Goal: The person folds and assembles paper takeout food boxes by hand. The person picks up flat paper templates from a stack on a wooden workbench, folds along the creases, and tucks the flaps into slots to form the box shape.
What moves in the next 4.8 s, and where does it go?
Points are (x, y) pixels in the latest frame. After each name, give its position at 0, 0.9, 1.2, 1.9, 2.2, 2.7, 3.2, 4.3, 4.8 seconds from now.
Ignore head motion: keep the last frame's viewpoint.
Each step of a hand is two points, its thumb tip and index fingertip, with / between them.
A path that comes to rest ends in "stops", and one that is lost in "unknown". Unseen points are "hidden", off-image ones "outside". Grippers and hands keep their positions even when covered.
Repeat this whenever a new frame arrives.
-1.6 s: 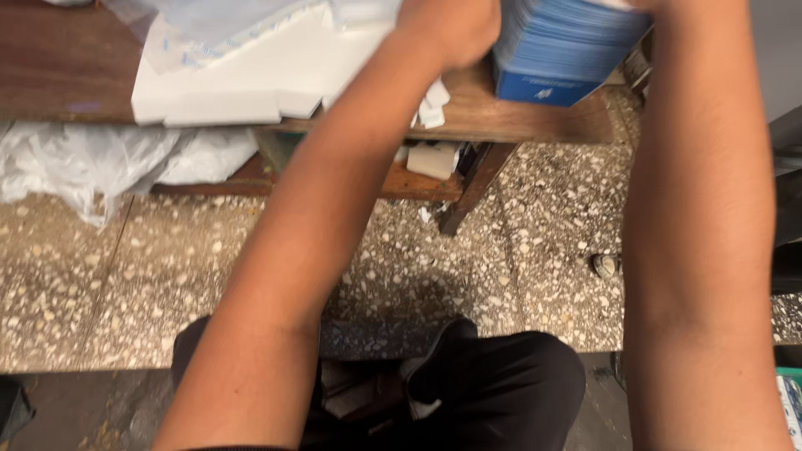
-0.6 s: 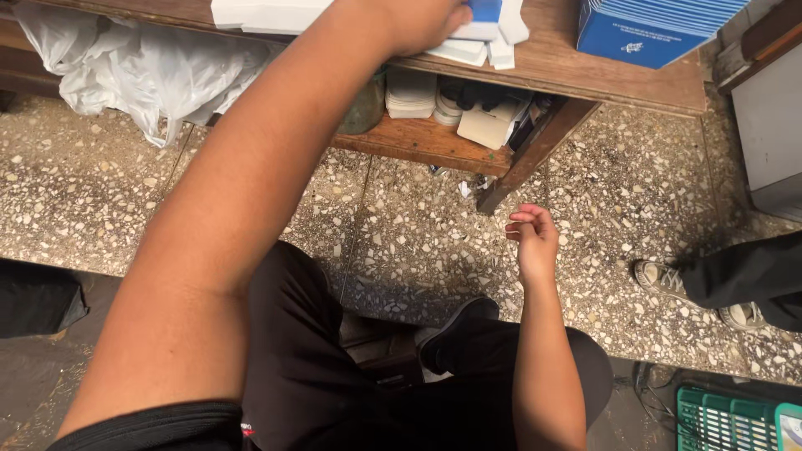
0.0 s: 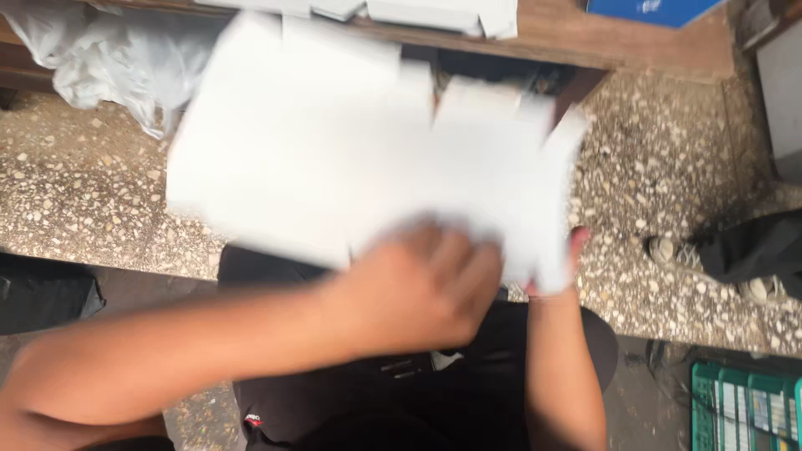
blue and white paper takeout box template: (370, 163) (436, 222) (467, 173) (470, 178) (469, 180) (454, 193) (427, 224) (417, 165) (408, 176)
left hand: (455, 292)/(459, 265) (435, 191)/(438, 194) (434, 189)/(439, 179) (437, 191)/(437, 186) (442, 198)/(441, 190) (425, 179)/(418, 172) (429, 176)/(425, 164) (433, 184)/(428, 181) (430, 187)/(436, 178)
right hand: (537, 209)/(504, 193) (467, 187)/(473, 180) (457, 192)/(462, 185) (455, 190)/(458, 183) (458, 193)/(457, 187) (480, 173)/(505, 163) (450, 194)/(451, 186) (446, 187)/(447, 179) (446, 181)/(448, 173)

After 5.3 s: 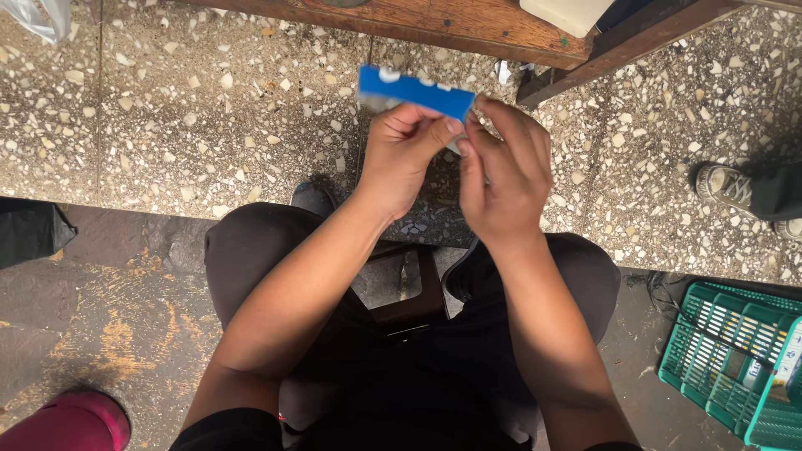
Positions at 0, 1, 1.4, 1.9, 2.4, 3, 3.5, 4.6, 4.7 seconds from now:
blue and white paper takeout box template: (420, 100) (404, 86) (446, 102) (409, 79) (404, 105) (525, 119) (522, 113) (581, 141) (572, 144)
left hand: (452, 122)/(456, 111) (443, 105)/(433, 116) (446, 106)/(458, 102) (469, 134)/(466, 103) (480, 140)/(479, 118) (452, 118)/(414, 84) (462, 116)/(452, 118) (489, 128)/(489, 118) (493, 131)/(489, 119)
right hand: (462, 142)/(470, 122) (470, 144)/(471, 122) (503, 132)/(503, 125) (496, 146)/(498, 119) (493, 139)/(499, 121) (559, 108)/(574, 101) (486, 152)/(506, 114) (515, 134)/(526, 115) (513, 133)/(528, 113)

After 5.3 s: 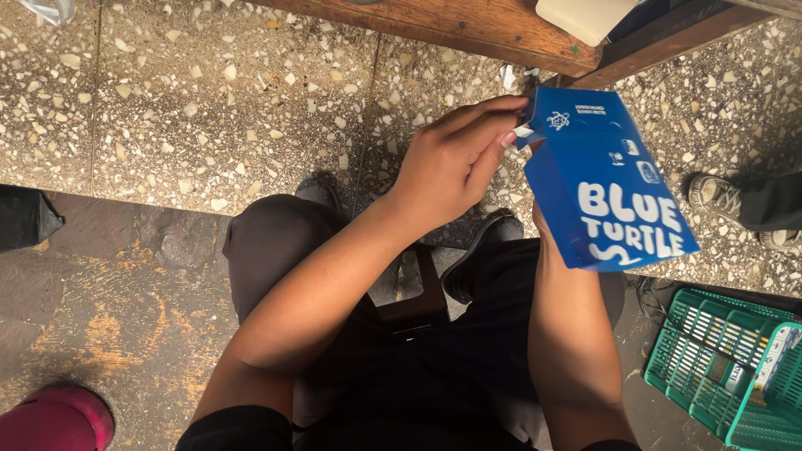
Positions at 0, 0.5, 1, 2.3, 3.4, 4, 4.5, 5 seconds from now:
blue and white paper takeout box template: (595, 169) (580, 127) (593, 136) (566, 163) (600, 152) (533, 114) (590, 79) (528, 73)
left hand: (509, 136)/(512, 126) (525, 148)/(516, 140) (504, 141)/(490, 114) (495, 124)/(486, 125) (519, 142)/(534, 110) (458, 89)/(456, 80) (491, 129)/(472, 89) (498, 152)/(497, 139)
right hand: (548, 136)/(556, 123) (529, 141)/(545, 126) (504, 137)/(502, 118) (513, 122)/(523, 114) (519, 130)/(539, 106) (531, 127)/(534, 123) (520, 113)/(514, 110) (545, 113)/(536, 113)

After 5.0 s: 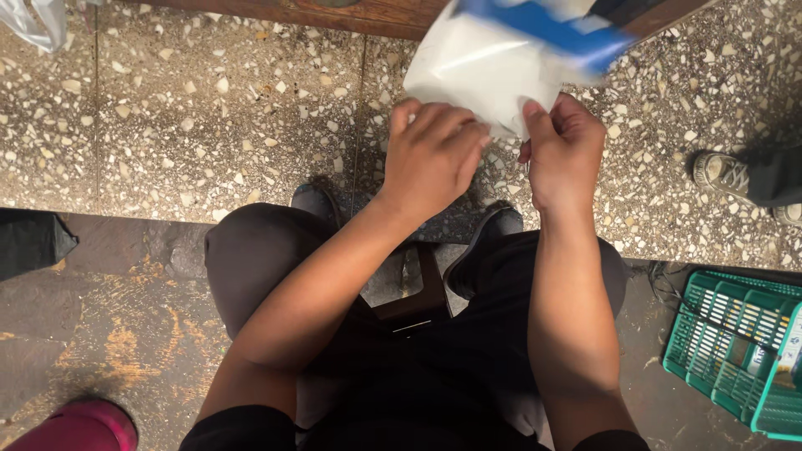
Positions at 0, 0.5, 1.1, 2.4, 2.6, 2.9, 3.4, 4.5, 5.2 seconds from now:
blue and white paper takeout box template: (508, 63) (425, 87) (416, 108) (416, 46) (428, 36) (457, 24) (533, 127) (470, 203) hidden
left hand: (482, 144)/(481, 132) (469, 116)/(473, 114) (473, 125)/(480, 120) (470, 106)/(480, 91) (464, 100)/(477, 85) (460, 90)/(466, 64) (499, 150)/(483, 103) (462, 123)/(452, 146) unknown
right hand: (529, 102)/(520, 102) (494, 114)/(497, 88) (501, 106)/(514, 107) (485, 122)/(488, 112) (475, 132)/(480, 107) (452, 156)/(464, 96) (581, 112)/(600, 63) (527, 135)/(522, 154) unknown

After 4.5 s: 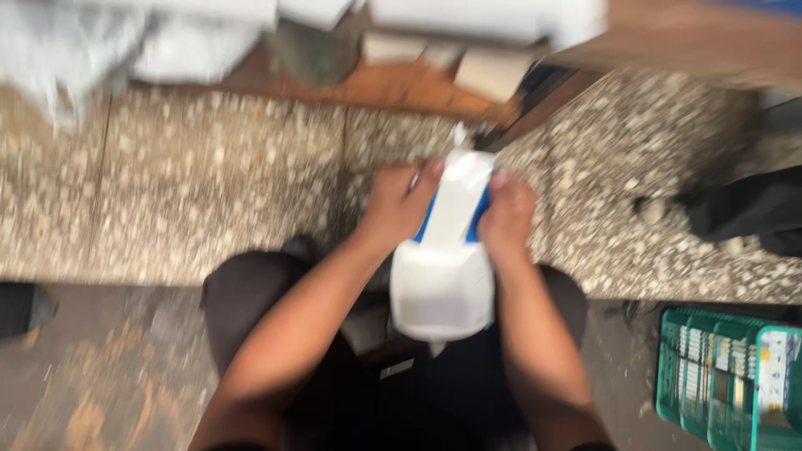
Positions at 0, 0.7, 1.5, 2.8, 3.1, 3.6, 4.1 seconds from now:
blue and white paper takeout box template: (449, 238) outside outside hidden hidden hidden hidden
blue and white paper takeout box template: (420, 15) (420, 15) (420, 15) (472, 232) (499, 245) (607, 136) (638, 157)
left hand: (437, 167)/(430, 187) outside outside (567, 210)/(578, 162) (551, 170)/(549, 174) (573, 207)/(585, 181) (584, 210)/(597, 177)
right hand: (495, 177)/(493, 194) outside outside (582, 192)/(604, 145) (617, 187)/(635, 186) (605, 181)/(619, 170) (587, 187)/(605, 164)

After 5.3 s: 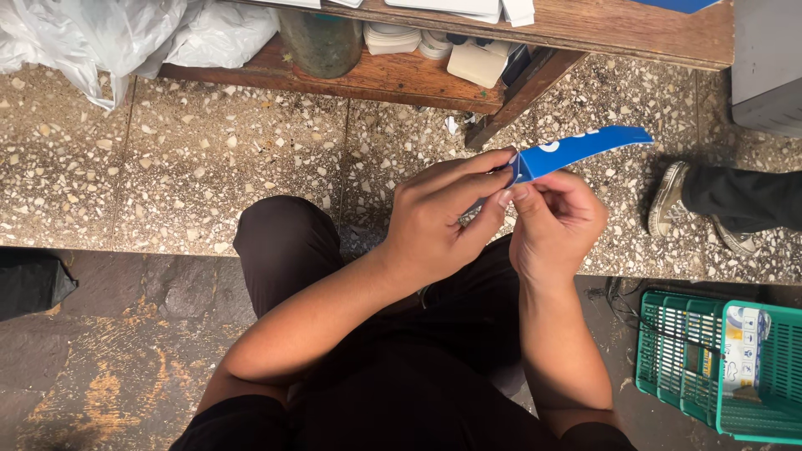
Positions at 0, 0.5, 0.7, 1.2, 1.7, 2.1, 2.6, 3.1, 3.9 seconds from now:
blue and white paper takeout box template: (554, 158) (554, 161) (554, 159) (565, 156) (555, 162) (467, 212) (427, 205) (416, 177) (453, 137)
left hand: (503, 194)/(506, 170) (496, 190)/(506, 169) (501, 194)/(503, 173) (507, 193)/(507, 178) (507, 200)/(501, 183) (442, 163)/(427, 114) (435, 157)/(427, 149) (441, 192)/(441, 178) (438, 167)/(439, 155)
right hand: (516, 186)/(530, 177) (525, 182)/(523, 175) (523, 175)/(525, 164) (527, 181)/(534, 152) (521, 164)/(531, 153) (512, 149)/(521, 146) (467, 176)/(465, 165) (465, 199)/(467, 182) (443, 201)/(454, 166)

